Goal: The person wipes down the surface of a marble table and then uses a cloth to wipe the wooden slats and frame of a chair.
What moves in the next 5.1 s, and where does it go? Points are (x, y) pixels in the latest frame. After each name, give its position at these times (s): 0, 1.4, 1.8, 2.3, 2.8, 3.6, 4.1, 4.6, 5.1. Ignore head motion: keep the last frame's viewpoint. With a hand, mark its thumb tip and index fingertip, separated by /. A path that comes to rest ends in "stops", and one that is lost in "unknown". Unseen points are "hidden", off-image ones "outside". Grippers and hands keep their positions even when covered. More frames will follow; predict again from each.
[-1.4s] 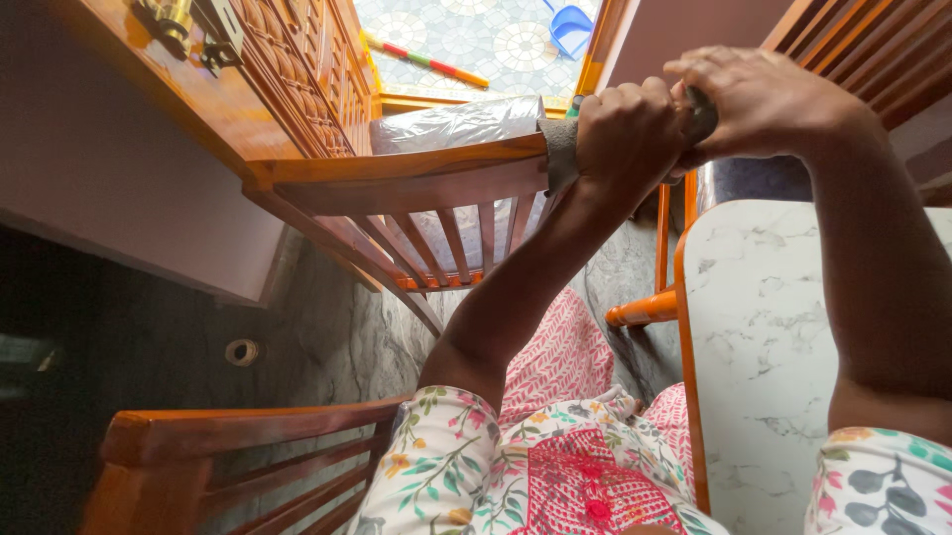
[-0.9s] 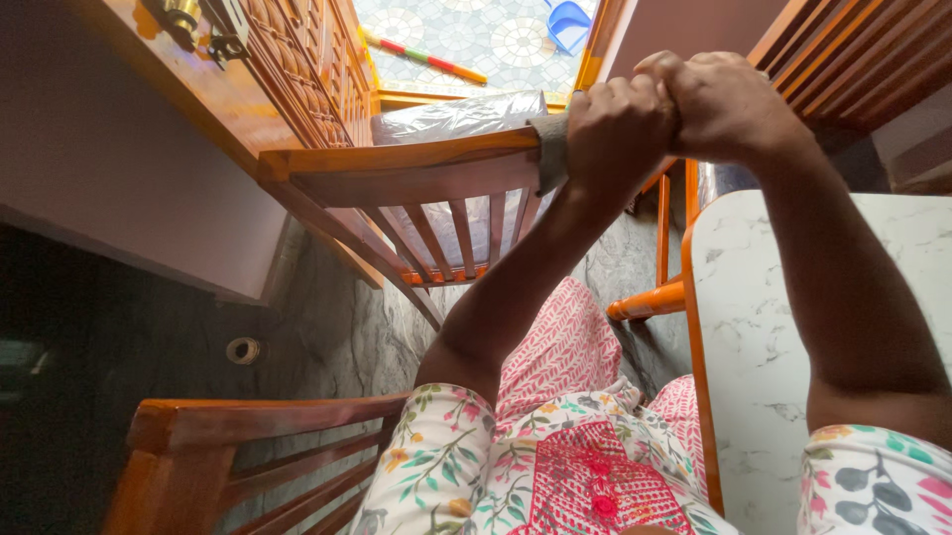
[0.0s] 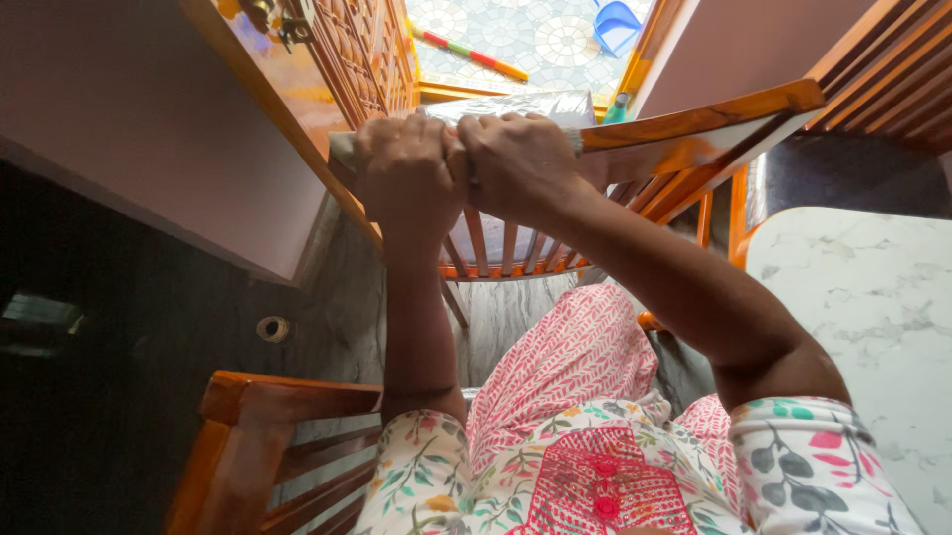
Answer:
grey cleaning cloth: (454, 156) (446, 141) (606, 119) (685, 110) (672, 125) (501, 154) (437, 167) (384, 180) (392, 179)
left hand: (452, 131)/(439, 129) (437, 100)/(411, 128) (622, 90)/(569, 126) (675, 141)/(664, 90) (662, 121)/(652, 112) (539, 173)/(480, 147) (402, 122)/(396, 148) (339, 146)/(360, 153) (359, 129)/(348, 146)
right hand: (449, 140)/(477, 152) (431, 155)/(482, 140) (574, 139)/(627, 104) (674, 144)/(705, 101) (697, 155)/(686, 120) (509, 187)/(536, 151) (418, 192)/(440, 161) (379, 202)/(400, 165) (374, 191)/(406, 160)

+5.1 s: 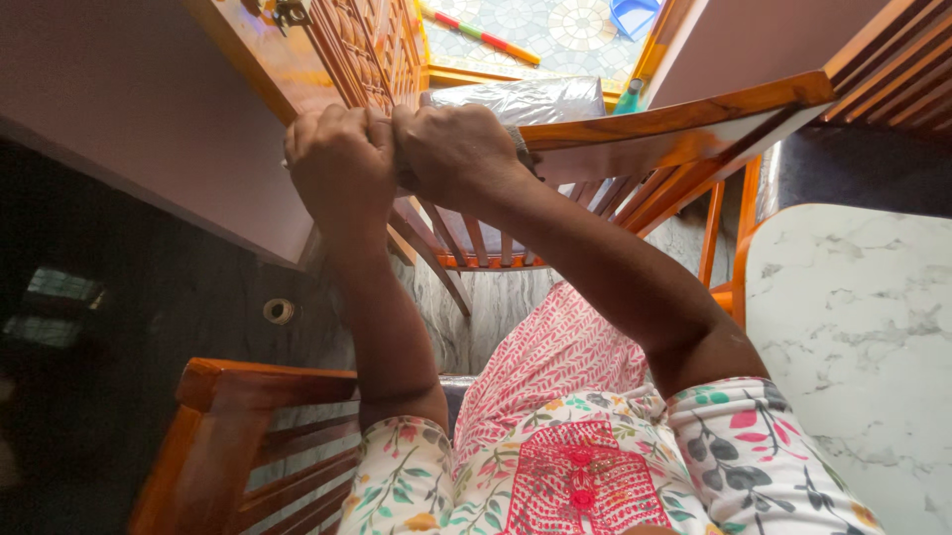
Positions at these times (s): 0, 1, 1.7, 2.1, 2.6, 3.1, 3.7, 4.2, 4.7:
grey cleaning cloth: (405, 156) (745, 90) (672, 108) (582, 119) (440, 153) (496, 162) (688, 141) (602, 226) (547, 268)
left hand: (373, 105)/(362, 121) (777, 79)/(702, 92) (649, 130)/(629, 93) (607, 156)/(537, 121) (395, 125)/(389, 140) (482, 142)/(456, 148) (657, 194)/(686, 162) (592, 254)/(598, 233) (542, 295)/(549, 272)
right hand: (386, 168)/(419, 138) (735, 118)/(773, 77) (671, 136)/(699, 83) (588, 158)/(618, 109) (419, 170)/(469, 149) (491, 181)/(529, 151) (650, 187)/(698, 161) (585, 246)/(598, 222) (550, 283)/(551, 256)

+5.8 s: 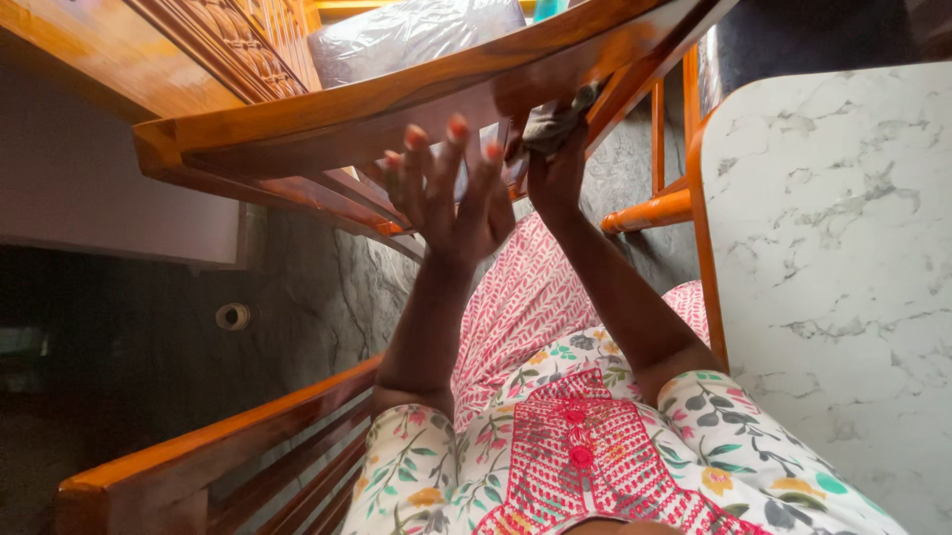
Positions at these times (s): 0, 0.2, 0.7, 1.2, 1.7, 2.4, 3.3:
grey cleaning cloth: (556, 119) (535, 147) (522, 192) (545, 147) (561, 133) hidden (618, 133)
left hand: (493, 169)/(494, 141) (516, 109)/(482, 58) (526, 112)/(496, 71) (529, 96)/(501, 60) (532, 99)/(505, 48) (531, 110)/(508, 63) (516, 98)/(495, 56)
right hand: (533, 141)/(577, 105) (518, 170)/(556, 133) (505, 198)/(508, 170) (531, 158)/(540, 135) (518, 179)/(573, 133) (493, 204)/(504, 171) (623, 135)/(614, 131)

